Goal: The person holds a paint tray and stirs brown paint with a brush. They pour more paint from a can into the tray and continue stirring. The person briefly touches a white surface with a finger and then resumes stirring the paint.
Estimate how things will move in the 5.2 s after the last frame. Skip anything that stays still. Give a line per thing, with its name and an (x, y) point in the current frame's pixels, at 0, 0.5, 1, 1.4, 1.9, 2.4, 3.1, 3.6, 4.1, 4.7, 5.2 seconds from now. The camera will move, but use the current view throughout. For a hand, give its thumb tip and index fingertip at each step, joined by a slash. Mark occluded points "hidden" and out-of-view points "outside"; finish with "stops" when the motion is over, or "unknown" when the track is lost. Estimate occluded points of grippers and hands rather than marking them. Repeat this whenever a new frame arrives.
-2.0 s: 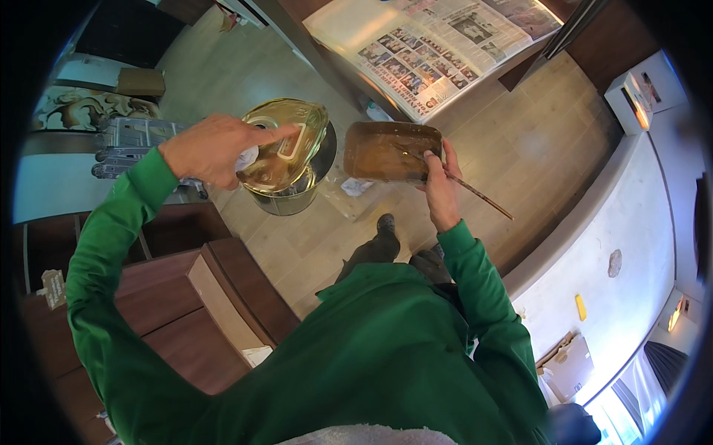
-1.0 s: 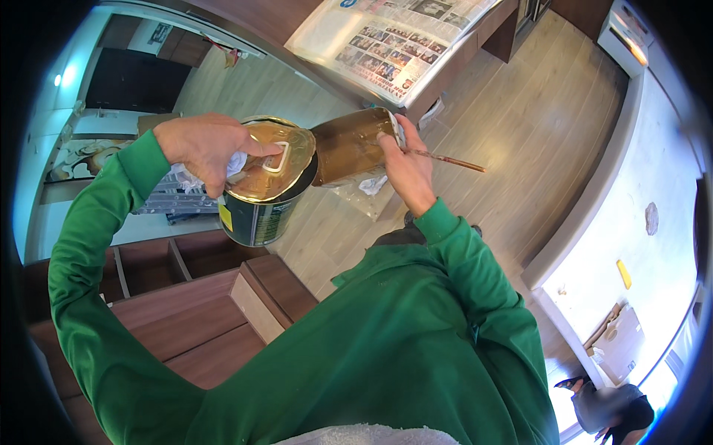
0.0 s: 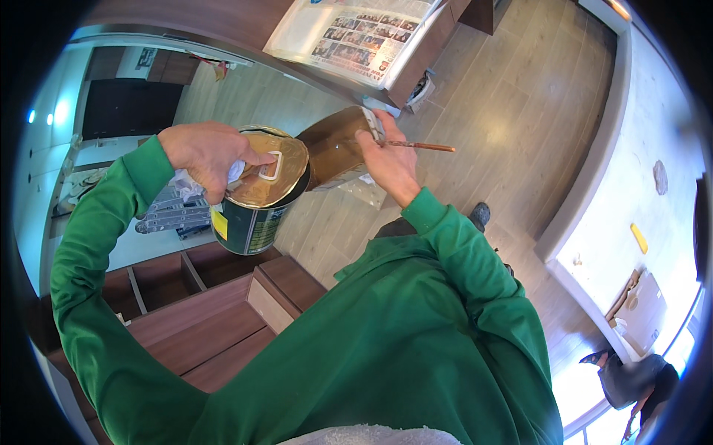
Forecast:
green can with gold lid: (258, 188) (261, 188) (261, 189) (259, 189) (256, 190) (255, 193) (269, 183) (319, 171) (336, 171) (321, 163) (321, 163)
plastic tray of brown paint: (338, 146) (339, 147) (335, 148) (332, 149) (328, 151) (324, 155) (341, 147) (413, 169) (402, 161) (400, 101) (467, 90)
long thin stirring brush: (403, 144) (403, 144) (393, 145) (387, 146) (379, 147) (374, 151) (412, 145) (470, 165) (439, 157) (453, 111) (573, 135)
crumpled white rag: (234, 172) (242, 169) (244, 167) (246, 167) (247, 168) (249, 169) (242, 201) (322, 204) (347, 201) (328, 181) (370, 150)
left hand: (208, 203)/(265, 161) (212, 199)/(269, 159) (213, 194)/(268, 161) (212, 193)/(266, 161) (213, 193)/(267, 164) (216, 194)/(267, 167) (242, 220)/(265, 164) (327, 182)/(308, 162) (348, 183)/(330, 169) (333, 158)/(339, 147) (401, 88)/(420, 100)
right hand: (361, 133)/(376, 113) (363, 133)/(378, 115) (357, 135)/(373, 116) (352, 137)/(367, 118) (347, 139)/(363, 121) (342, 144)/(357, 124) (366, 132)/(376, 116) (431, 152)/(440, 137) (421, 144)/(427, 132) (429, 89)/(441, 80) (538, 83)/(538, 74)

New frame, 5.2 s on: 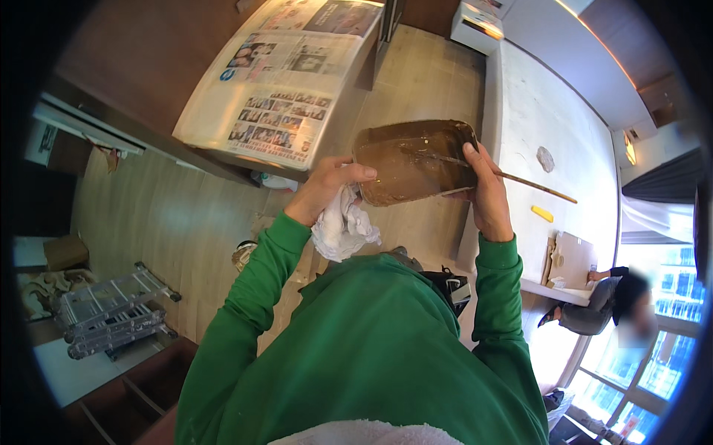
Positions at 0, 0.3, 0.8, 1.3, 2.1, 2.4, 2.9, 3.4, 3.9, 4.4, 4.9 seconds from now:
plastic tray of brown paint: (414, 162) (470, 147) (493, 141) (482, 127) (483, 139) (483, 144) (484, 147) (489, 148) (485, 142) stops
long thin stirring brush: (492, 174) (528, 174) (555, 183) (530, 187) (545, 181) (537, 181) (534, 200) (549, 180) (516, 198) (522, 197) (534, 183)
crumpled white rag: (343, 228) (407, 211) (437, 195) (427, 179) (421, 186) (421, 190) (423, 193) (428, 192) (427, 187) stops
left hand: (368, 170)/(373, 177) (429, 155)/(427, 160) (461, 146)/(456, 146) (454, 134)/(448, 131) (452, 144)/(450, 139) (452, 148)/(449, 145) stops
right hand: (468, 148)/(458, 136) (528, 163)/(531, 151) (547, 169)/(544, 170) (523, 166)/(522, 168) (536, 170)/(534, 169) (520, 171)/(517, 172) (521, 177)/(519, 177) (537, 168)/(535, 163) (501, 175)/(502, 174) (505, 170)/(504, 167) (524, 165)/(521, 161)

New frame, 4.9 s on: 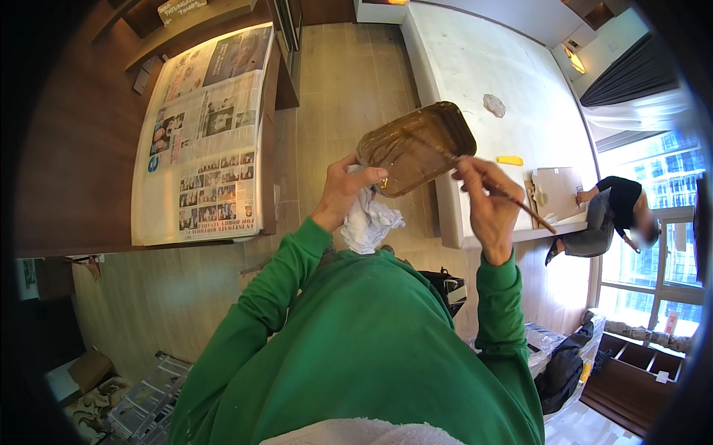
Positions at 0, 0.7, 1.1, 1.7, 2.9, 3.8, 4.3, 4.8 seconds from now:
plastic tray of brown paint: (417, 148) (412, 150) (409, 154) (398, 150) (393, 143) (394, 138) (396, 137) (400, 140)
long thin stirring brush: (481, 179) (448, 199) (458, 202) (453, 190) (446, 159) (475, 160) (462, 168) (460, 185)
crumpled white rag: (369, 221) (369, 225) (363, 227) (351, 223) (350, 215) (360, 218) stops
left hand: (382, 170)/(381, 165) (379, 172)/(378, 167) (374, 174)/(374, 172) (360, 169)/(361, 168) (358, 163)/(361, 162) (363, 163)/(363, 162) (366, 163)/(364, 159) (371, 165)/(368, 159)
right hand: (464, 164)/(460, 158) (429, 189)/(427, 183) (430, 197)/(427, 194) (434, 181)/(430, 178) (425, 161)/(421, 163) (444, 149)/(442, 146) (438, 160)/(436, 160) (440, 168)/(438, 166)

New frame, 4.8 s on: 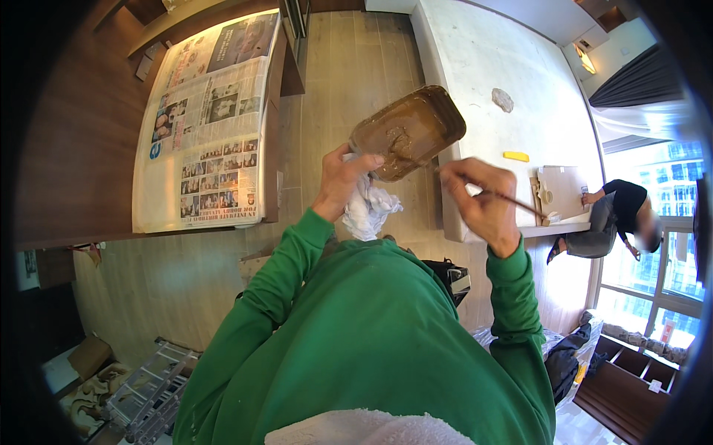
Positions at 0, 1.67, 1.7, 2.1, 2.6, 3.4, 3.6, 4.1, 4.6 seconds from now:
long thin stirring brush: (468, 181) (464, 193) (468, 187) (473, 176) (468, 159) (452, 181) (474, 156) (462, 149) (453, 160)
right hand: (449, 163)/(446, 161) (445, 163)/(443, 160) (443, 164)/(442, 162) (445, 158)/(444, 156) (451, 156)/(447, 152) (428, 175)/(427, 171) (448, 148)/(444, 144) (440, 140)/(438, 137) (428, 147)/(427, 142)

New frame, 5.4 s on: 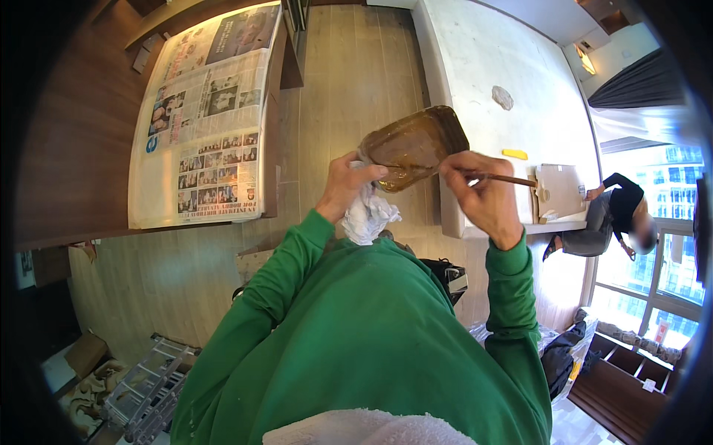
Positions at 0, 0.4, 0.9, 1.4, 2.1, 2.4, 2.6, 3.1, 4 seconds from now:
plastic tray of brown paint: (413, 148) (411, 141) (416, 139) (416, 136) (411, 140) (410, 138) (411, 140) (408, 138) (386, 135)
long thin stirring brush: (459, 174) (468, 180) (495, 155) (452, 176) (485, 144) (486, 139) (479, 143) (479, 145) (441, 142)
crumpled white rag: (368, 215) (367, 208) (371, 207) (373, 206) (369, 203) (366, 202) (368, 201) (366, 200) (350, 203)
left hand: (383, 168)/(380, 163) (382, 161)/(378, 154) (387, 160)/(385, 152) (389, 159)/(384, 150) (387, 162)/(382, 150) (384, 159)/(378, 148) (387, 158)/(382, 148) (385, 157)/(380, 149) (362, 156)/(357, 151)
right hand: (449, 166)/(449, 163) (451, 161)/(448, 158) (471, 142)/(468, 136) (441, 155)/(441, 150) (461, 134)/(460, 131) (463, 128)/(461, 126) (458, 134)/(457, 131) (457, 137)/(456, 134) (417, 145)/(413, 150)

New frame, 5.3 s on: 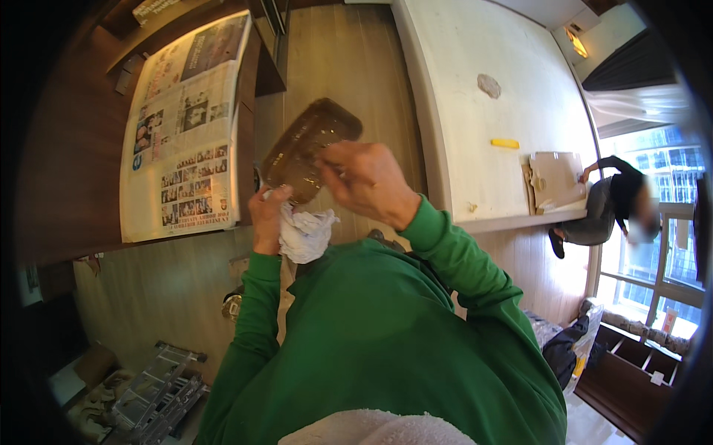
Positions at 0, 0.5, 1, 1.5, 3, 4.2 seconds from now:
plastic tray of brown paint: (310, 149) (251, 153) (217, 133) (213, 109) outside (288, 10)
long thin stirring brush: (340, 172) (262, 191) (225, 121) (224, 86) (300, 22) (299, 10)
crumpled white rag: (304, 234) (258, 242) (222, 199) (218, 168) (288, 17) (310, 20)
left hand: (283, 186)/(283, 182) (232, 191)/(235, 188) (199, 167)/(202, 163) (195, 140)/(202, 138) (263, 3)/(266, 8) (281, 5)/(287, 16)
right hand: (324, 165)/(324, 162) (259, 186)/(255, 182) (208, 126)/(206, 123) (199, 95)/(204, 89) (382, 43)/(384, 36) (391, 62)/(390, 60)

